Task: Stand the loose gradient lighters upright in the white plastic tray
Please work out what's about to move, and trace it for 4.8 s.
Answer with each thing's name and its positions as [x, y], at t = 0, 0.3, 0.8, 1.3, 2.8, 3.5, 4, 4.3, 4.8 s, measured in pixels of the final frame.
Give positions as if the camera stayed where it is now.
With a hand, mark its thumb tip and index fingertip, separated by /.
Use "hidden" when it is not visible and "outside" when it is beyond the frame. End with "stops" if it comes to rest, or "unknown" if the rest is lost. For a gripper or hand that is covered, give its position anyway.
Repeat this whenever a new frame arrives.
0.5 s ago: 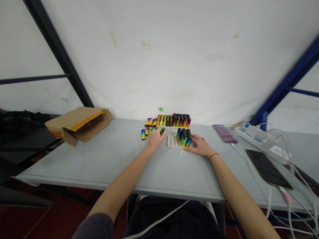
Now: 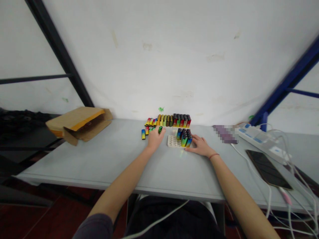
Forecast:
green gradient lighter: [160, 130] [165, 130] [175, 133] [178, 137] hidden hidden hidden hidden hidden
magenta gradient lighter: hidden hidden [158, 132] [158, 132] [163, 132] [161, 132] [161, 130] [165, 131] [177, 138]
left hand: [164, 128]/[163, 130] [169, 130]/[167, 128] [175, 134]/[177, 132] [178, 136]/[180, 133] [167, 132]/[164, 139] [165, 130]/[163, 135] [165, 129]/[162, 129] [168, 130]/[167, 127] [178, 137]/[178, 133]

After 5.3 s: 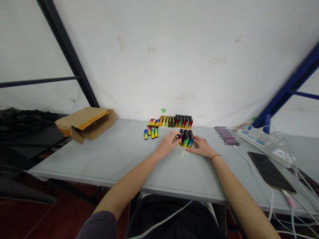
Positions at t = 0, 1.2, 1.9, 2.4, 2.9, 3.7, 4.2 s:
green gradient lighter: [157, 133] hidden [162, 132] [161, 132] [160, 132] [177, 135] [181, 139]

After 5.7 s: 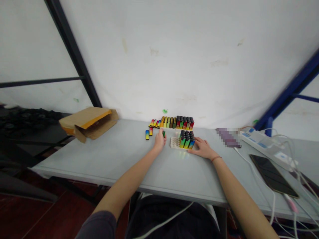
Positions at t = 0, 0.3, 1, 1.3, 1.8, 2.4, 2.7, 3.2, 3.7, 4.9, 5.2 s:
green gradient lighter: [164, 134] [163, 135] [164, 134] [165, 133] [175, 134] stops
blue gradient lighter: [147, 135] [147, 135] [147, 135] [147, 135] [147, 135] [147, 135] [147, 135] [147, 135] [147, 135] [155, 127] [159, 131]

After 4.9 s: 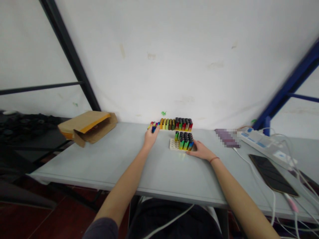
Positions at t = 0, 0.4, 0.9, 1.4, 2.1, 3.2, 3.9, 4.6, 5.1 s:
blue gradient lighter: [154, 129] [158, 133] [158, 133] [156, 132] [158, 131] [173, 135] [177, 137] stops
red gradient lighter: [150, 134] [150, 134] [150, 134] [150, 134] [150, 134] [150, 134] [150, 134] [154, 133] [159, 132]
left hand: [158, 126]/[158, 130] [161, 130]/[161, 135] [160, 132]/[159, 134] [158, 131]/[157, 133] [161, 129]/[160, 127] [174, 136]/[176, 132] [174, 135]/[176, 132] [154, 137]/[155, 136] [158, 126]/[160, 134]

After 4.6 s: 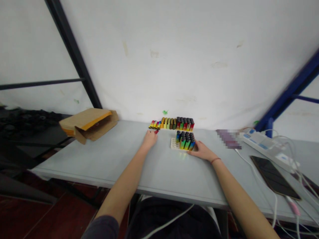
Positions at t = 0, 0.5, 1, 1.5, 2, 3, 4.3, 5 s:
red gradient lighter: [155, 132] [160, 131] [160, 132] [160, 133] [163, 133] [178, 138] stops
red gradient lighter: hidden hidden hidden hidden hidden [155, 124] hidden [152, 133]
yellow gradient lighter: hidden hidden hidden hidden hidden [152, 124] hidden [148, 133]
left hand: [155, 135]/[156, 134] [159, 125]/[161, 132] unknown

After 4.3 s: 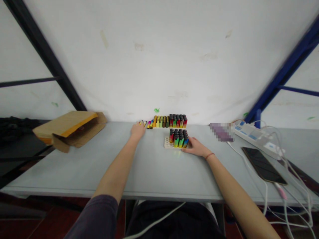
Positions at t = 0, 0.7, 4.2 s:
left hand: [144, 127]/[144, 124] [148, 139]/[149, 135] unknown

